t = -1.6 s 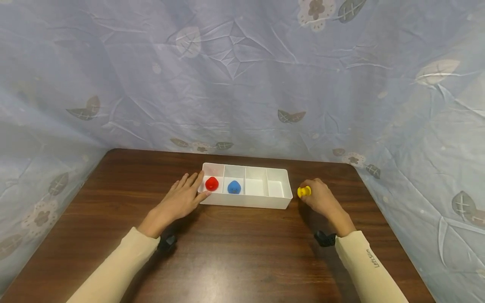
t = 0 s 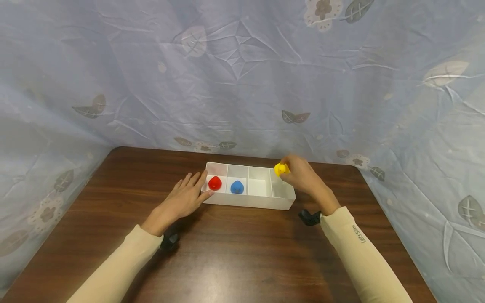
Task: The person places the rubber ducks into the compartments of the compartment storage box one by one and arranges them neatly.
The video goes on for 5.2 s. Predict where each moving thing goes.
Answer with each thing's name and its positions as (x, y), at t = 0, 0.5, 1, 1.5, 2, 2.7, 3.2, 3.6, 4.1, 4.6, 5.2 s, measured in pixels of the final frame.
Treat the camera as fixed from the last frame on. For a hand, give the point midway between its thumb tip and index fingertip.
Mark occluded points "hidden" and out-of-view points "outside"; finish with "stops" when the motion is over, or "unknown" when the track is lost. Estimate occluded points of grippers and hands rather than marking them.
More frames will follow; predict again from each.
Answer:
yellow rubber duck: (282, 169) (271, 171) (260, 175) (256, 178) (256, 179) (256, 190) stops
right hand: (280, 170) (270, 171) (259, 175) (254, 178) (253, 180) (256, 181) (254, 188) (257, 188) (257, 179) (265, 172) (280, 173)

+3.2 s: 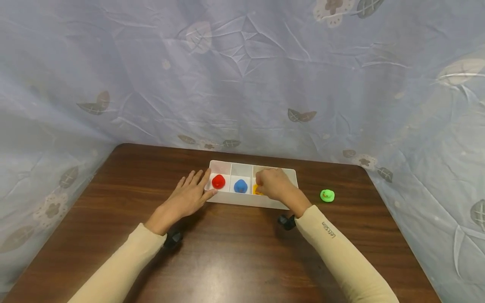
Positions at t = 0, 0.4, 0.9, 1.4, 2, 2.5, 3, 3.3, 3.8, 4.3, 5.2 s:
green rubber duck: (327, 195) (327, 195) (327, 195) (327, 195) (327, 195) (327, 195) (327, 195) (327, 195) (330, 195) (329, 194) (321, 179)
right hand: (258, 188) (261, 187) (261, 179) (269, 171) (284, 172) (300, 175) (317, 180) (322, 184) (324, 192) (323, 192) (314, 179)

